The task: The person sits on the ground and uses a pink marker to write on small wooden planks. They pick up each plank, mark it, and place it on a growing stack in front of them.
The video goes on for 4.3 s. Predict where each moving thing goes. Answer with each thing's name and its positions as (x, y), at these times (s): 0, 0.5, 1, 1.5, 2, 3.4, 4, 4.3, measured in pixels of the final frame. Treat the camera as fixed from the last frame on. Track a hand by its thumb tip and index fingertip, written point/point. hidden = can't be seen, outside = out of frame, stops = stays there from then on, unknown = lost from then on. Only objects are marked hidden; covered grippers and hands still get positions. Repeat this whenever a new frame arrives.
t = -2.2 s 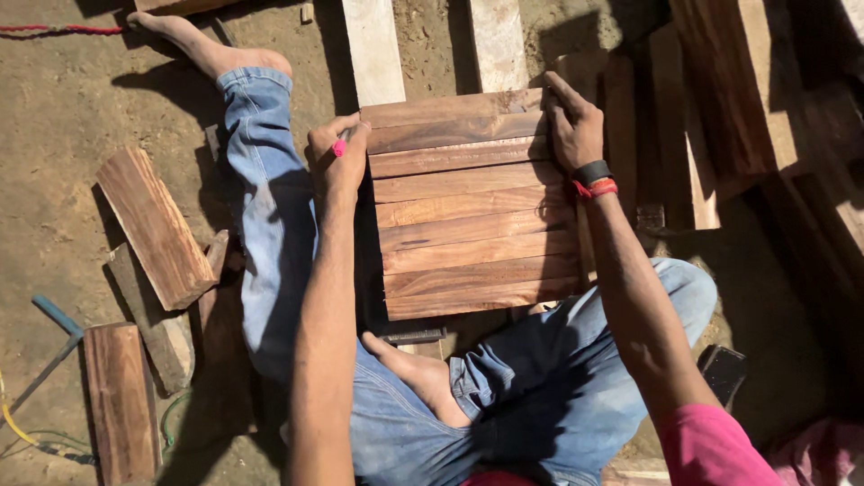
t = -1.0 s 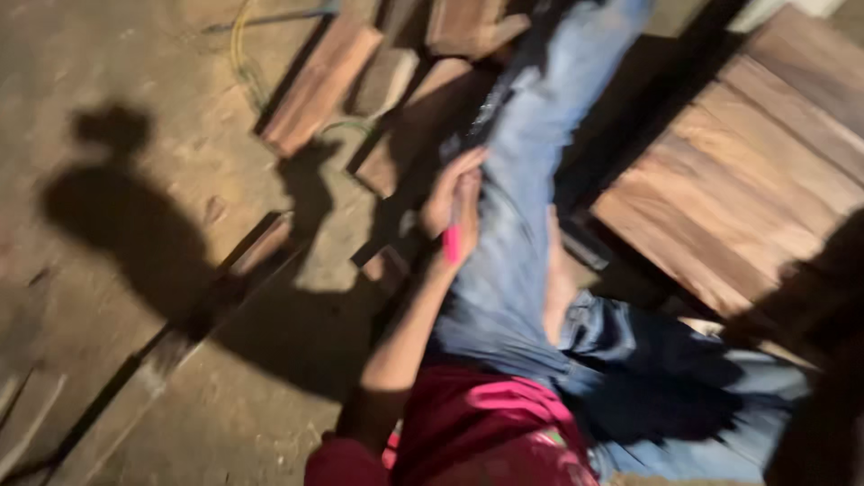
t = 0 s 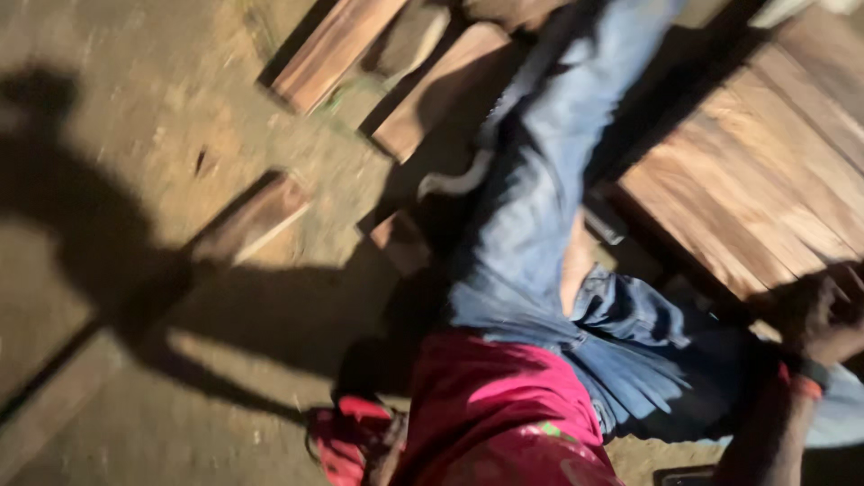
pink marker pen: hidden hidden (420, 125) (323, 127) (436, 136) (304, 78) (362, 158) (506, 210)
grooved brown plank with pale edge: (337, 49) (337, 49) (337, 49) (337, 49) hidden (309, 48) (451, 136) (595, 215)
flat brown wooden plank: (440, 89) (440, 89) (447, 78) (409, 96) (484, 137) (546, 195) stops
left hand: (378, 431)/(376, 411) (361, 391)/(346, 367) (429, 127)/(417, 58) (371, 135)/(365, 121) (461, 139)/(446, 83) (321, 90)/(285, 34) (420, 166)/(428, 164) (558, 239)/(562, 205)
right hand: (787, 285)/(815, 274) (808, 285)/(835, 268) (629, 444)/(654, 451) (560, 468)/(585, 458) (538, 465)/(567, 474) (667, 357)/(707, 347) (640, 296)/(664, 277) (637, 274)/(635, 242)

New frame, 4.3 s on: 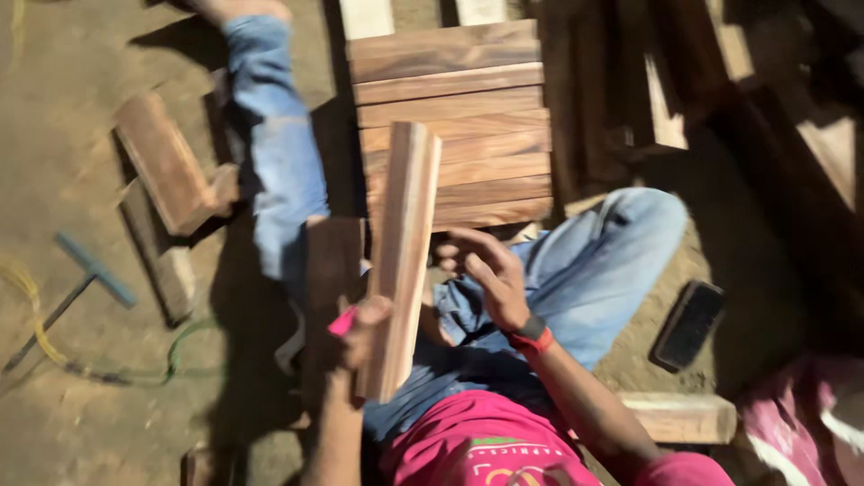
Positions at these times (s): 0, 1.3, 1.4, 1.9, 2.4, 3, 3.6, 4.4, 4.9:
pink marker pen: (343, 321) (433, 283) (432, 295) (451, 312) (445, 339) (381, 341) (377, 333) (400, 323) (384, 313)
grooved brown plank with pale edge: (401, 259) (488, 245) (488, 243) (483, 231) (478, 238) (486, 252) outside (431, 35) (443, 28)
left hand: (390, 304)/(384, 269) (471, 259)/(470, 250) (468, 272)/(464, 261) (483, 276)/(482, 261) (465, 289)/(465, 280) (402, 294)/(396, 282) (400, 292)/(395, 280) (423, 285)/(421, 271) (393, 262)/(386, 248)
right hand: (475, 258)/(458, 236) (518, 239)/(464, 247) (519, 238)/(462, 245) (501, 248)/(467, 240) (498, 245)/(456, 234) (525, 235)/(466, 224) (474, 12)/outside (433, 58)/(443, 46) (475, 44)/(483, 16)

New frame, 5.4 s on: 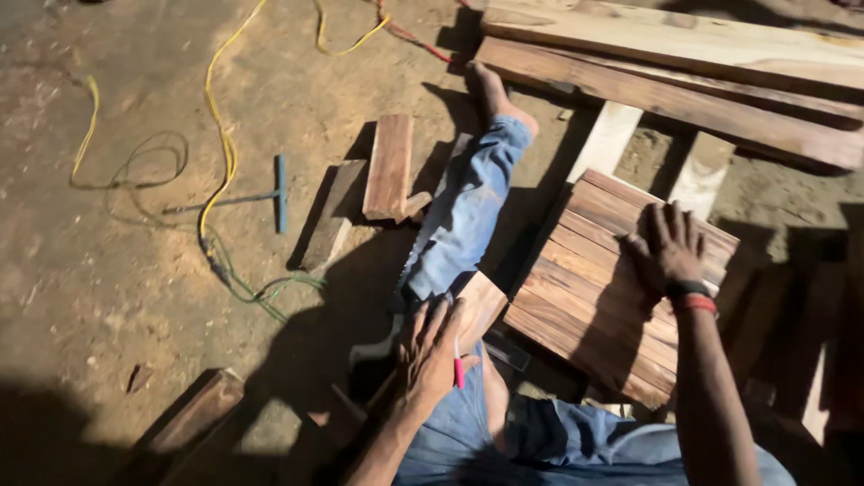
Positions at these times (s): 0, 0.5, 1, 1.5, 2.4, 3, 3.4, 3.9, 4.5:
pink marker pen: (458, 362) (441, 360) (416, 355) (409, 355) (405, 358) (404, 361) (402, 363) (423, 367) (496, 402)
flat brown wooden plank: (445, 337) (449, 329) (426, 340) (421, 337) (421, 337) (423, 334) (421, 334) (435, 342) (518, 382)
left hand: (474, 368)/(461, 301) (464, 351)/(442, 296) (448, 352)/(431, 296) (441, 353)/(425, 295) (436, 353)/(422, 297) (436, 356)/(422, 298) (434, 359)/(419, 299) (451, 356)/(437, 302) (521, 418)/(520, 352)
right hand: (624, 234)/(655, 195) (574, 390)/(600, 354) (534, 380)/(571, 346) (561, 340)/(597, 322) (592, 290)/(619, 275) (618, 246)/(649, 234) (620, 240)/(637, 242) (612, 266)/(635, 250) (547, 399)/(529, 397)

